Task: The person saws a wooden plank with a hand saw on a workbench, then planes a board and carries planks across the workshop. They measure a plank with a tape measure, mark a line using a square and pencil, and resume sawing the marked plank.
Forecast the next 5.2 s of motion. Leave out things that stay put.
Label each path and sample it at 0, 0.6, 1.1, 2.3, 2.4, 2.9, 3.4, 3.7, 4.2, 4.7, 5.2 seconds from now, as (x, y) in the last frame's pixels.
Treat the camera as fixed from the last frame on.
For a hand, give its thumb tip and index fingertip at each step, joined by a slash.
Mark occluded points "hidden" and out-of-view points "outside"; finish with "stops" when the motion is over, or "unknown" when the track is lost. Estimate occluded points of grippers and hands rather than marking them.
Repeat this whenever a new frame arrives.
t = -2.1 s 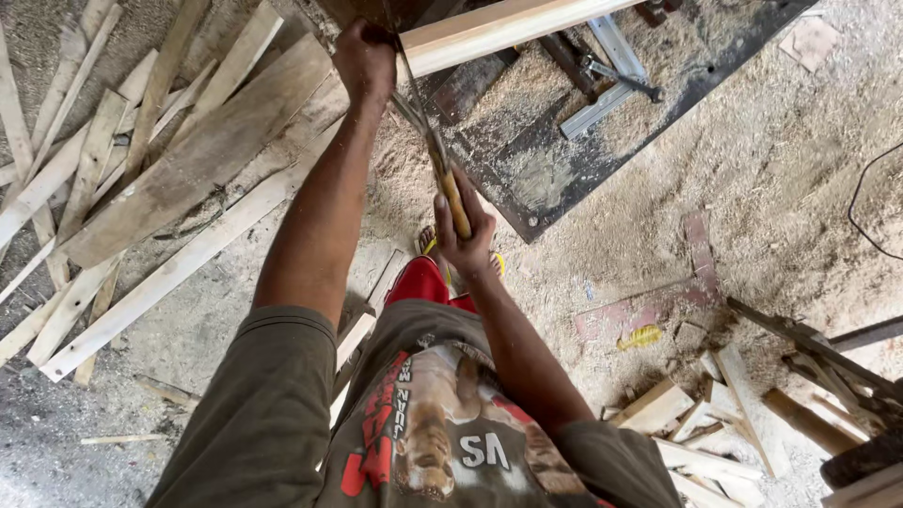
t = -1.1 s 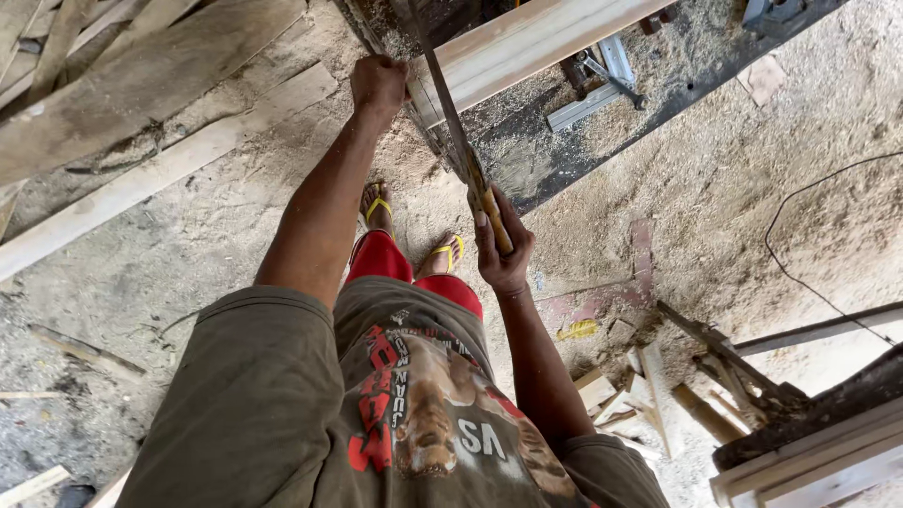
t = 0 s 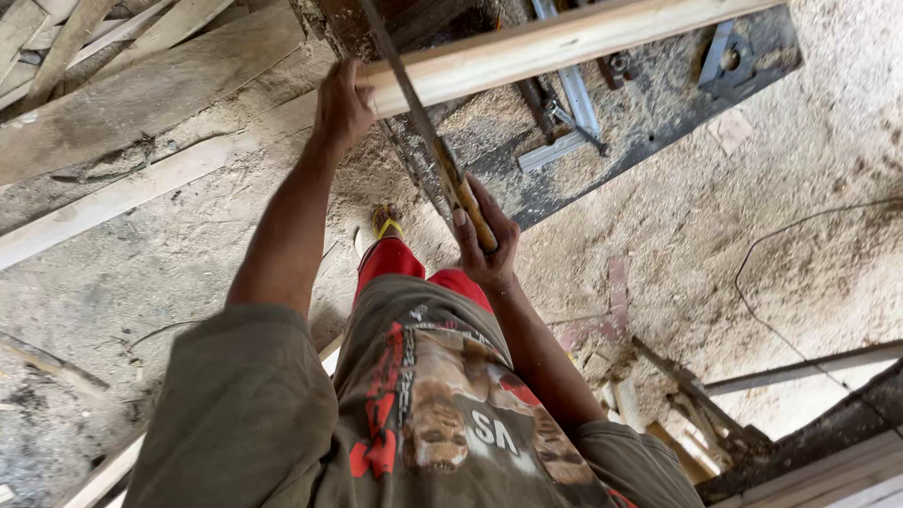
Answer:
hand saw with wooden handle: (430, 138) (449, 202) (440, 217) (444, 234) (445, 238) (444, 239) (444, 240) (440, 234) (434, 228) stops
pale plank with orange edge and dark streaks: (571, 42) (538, 83) (492, 111) (485, 110) (484, 110) (468, 123) (463, 128) (464, 132) (463, 132) (450, 139) (462, 133)
left hand: (375, 88)/(365, 56) (394, 145)/(390, 126) (393, 146)/(394, 132) (371, 143)/(380, 137) (369, 142)/(379, 138) (375, 149)/(381, 144) (376, 153)/(381, 148) stops
right hand: (462, 211)/(471, 174) (484, 255)/(483, 224) (470, 275)/(474, 244) (472, 287)/(475, 260) (474, 292)/(478, 264) (472, 291)/(476, 264) (470, 290)/(475, 263) (466, 282)/(468, 256) (457, 273)/(462, 247) (451, 267)/(456, 241) (454, 274)/(460, 248)

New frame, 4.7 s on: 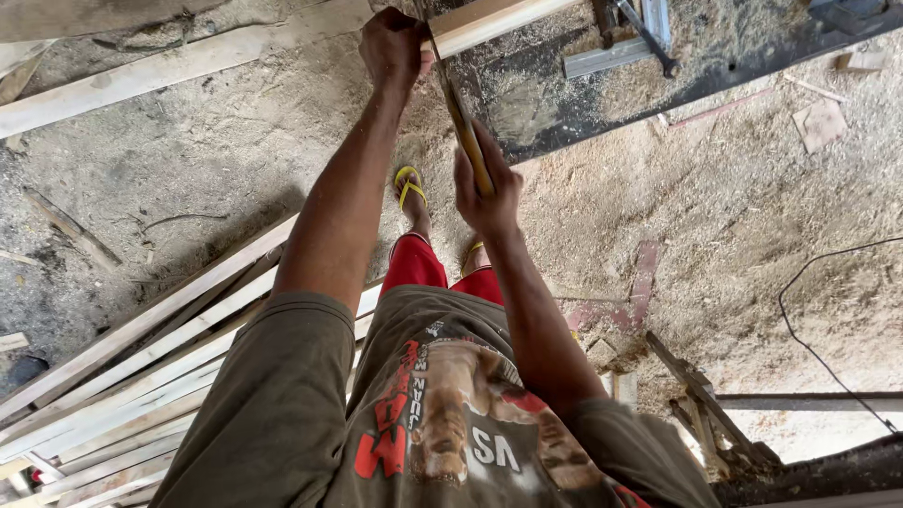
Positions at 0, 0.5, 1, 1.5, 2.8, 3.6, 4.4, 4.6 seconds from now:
hand saw with wooden handle: (451, 96) (453, 97) (456, 103) (459, 115) (455, 105) (490, 204) (446, 83) (487, 195)
pale plank with orange edge and dark streaks: (501, 16) (516, 10) (512, 12) (520, 6) (502, 18) (487, 26) (480, 33) (483, 34)
left hand: (421, 13)/(424, 17) (419, 18)/(422, 16) (414, 20)/(420, 20) (414, 20)/(420, 22) (416, 17)/(421, 18) (413, 23)/(420, 13) (415, 25)/(418, 28) (410, 44)/(419, 34)
right hand: (469, 158)/(481, 127) (471, 165)/(483, 133) (473, 171)/(488, 140) (477, 186)/(490, 159) (469, 168)/(476, 143) (512, 283)/(523, 256) (457, 135)/(468, 103) (506, 268)/(516, 244)

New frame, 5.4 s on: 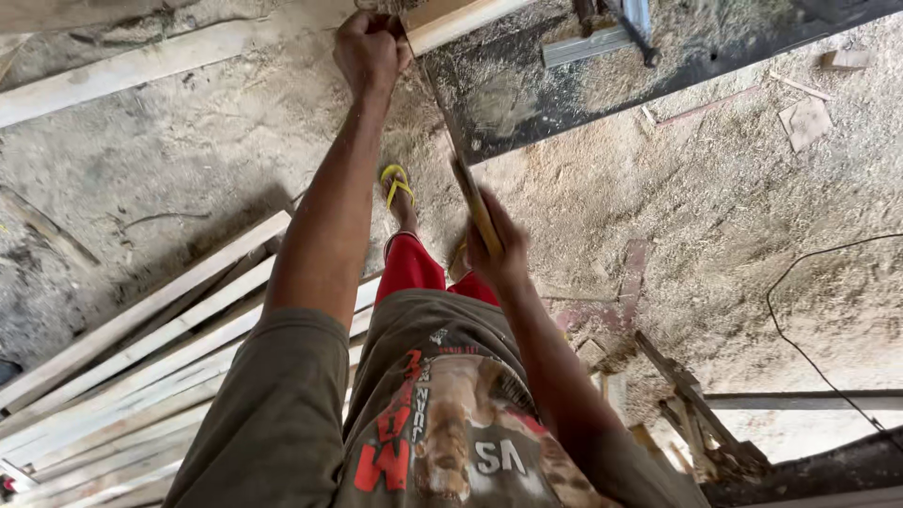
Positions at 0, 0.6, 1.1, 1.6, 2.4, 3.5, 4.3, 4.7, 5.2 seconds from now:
hand saw with wooden handle: (451, 148) (452, 125) (468, 155) (504, 50) outside outside stops
pale plank with orange edge and dark streaks: (463, 18) (489, 1) outside outside outside (720, 10) outside outside outside
left hand: (382, 25)/(391, 6) outside/(400, 10) outside/(401, 7) outside/(403, 2) (462, 33)/(457, 2) (577, 154)/(588, 148) (617, 102)/(575, 43) outside outside
right hand: (467, 216)/(478, 184) (477, 189)/(485, 162) (495, 228)/(504, 203) (510, 122)/(532, 79) outside (622, 59)/(667, 104) (737, 49)/(739, 46) outside outside

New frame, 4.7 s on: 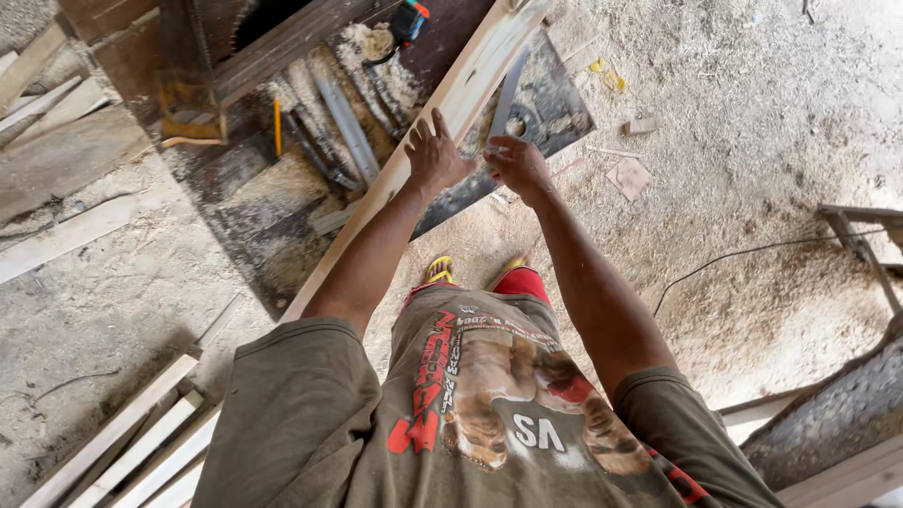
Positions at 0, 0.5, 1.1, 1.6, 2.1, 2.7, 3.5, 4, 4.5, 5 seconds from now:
pale plank with orange edge and dark streaks: (459, 99) (473, 68) (562, 42) outside outside outside outside outside outside outside
left hand: (482, 163)/(429, 103) (492, 108)/(435, 45) (575, 72)/(530, 7) (807, 11)/outside outside outside outside outside outside outside
right hand: (477, 146)/(482, 134) (588, 66)/(589, 61) (636, 6)/outside (816, 11)/outside outside outside outside outside outside outside

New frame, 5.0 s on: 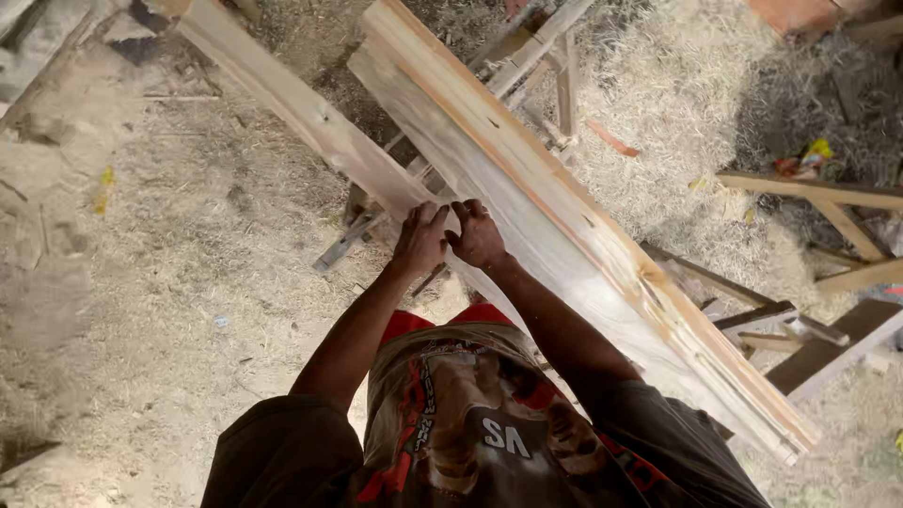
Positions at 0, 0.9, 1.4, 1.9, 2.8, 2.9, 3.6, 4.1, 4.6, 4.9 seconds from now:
left hand: (446, 241)/(445, 203) (84, 373)/(88, 369) outside outside outside outside outside outside outside outside
right hand: (443, 235)/(448, 197) (44, 382)/(44, 377) outside outside outside outside outside outside outside outside

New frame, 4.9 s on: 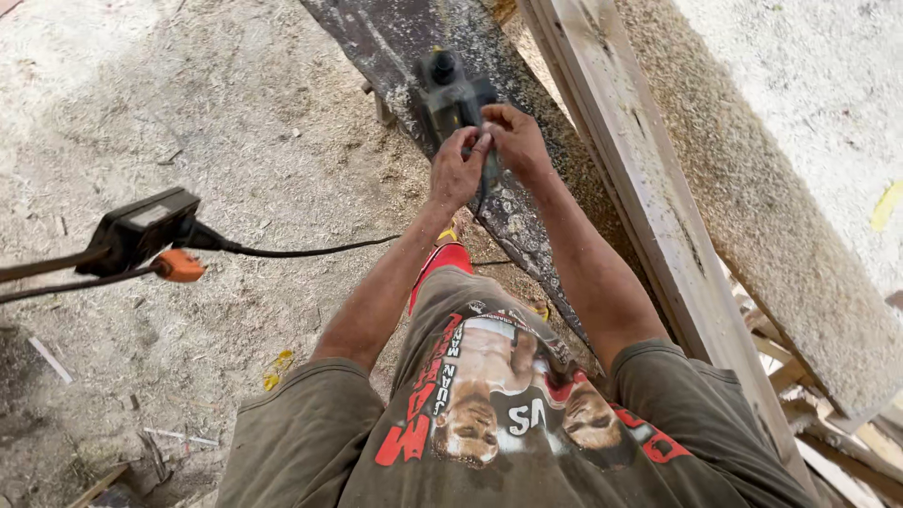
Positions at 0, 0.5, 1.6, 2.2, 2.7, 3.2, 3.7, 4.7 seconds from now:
long whitish board with knots: (649, 162) (649, 162) (649, 162) (770, 395) (770, 430) outside outside hidden
left hand: (488, 138)/(480, 132) (644, 289)/(647, 279) outside (713, 482)/(777, 462) (731, 473)/(783, 472) outside outside outside
right hand: (482, 118)/(480, 106) (666, 280)/(664, 270) outside outside outside outside outside outside

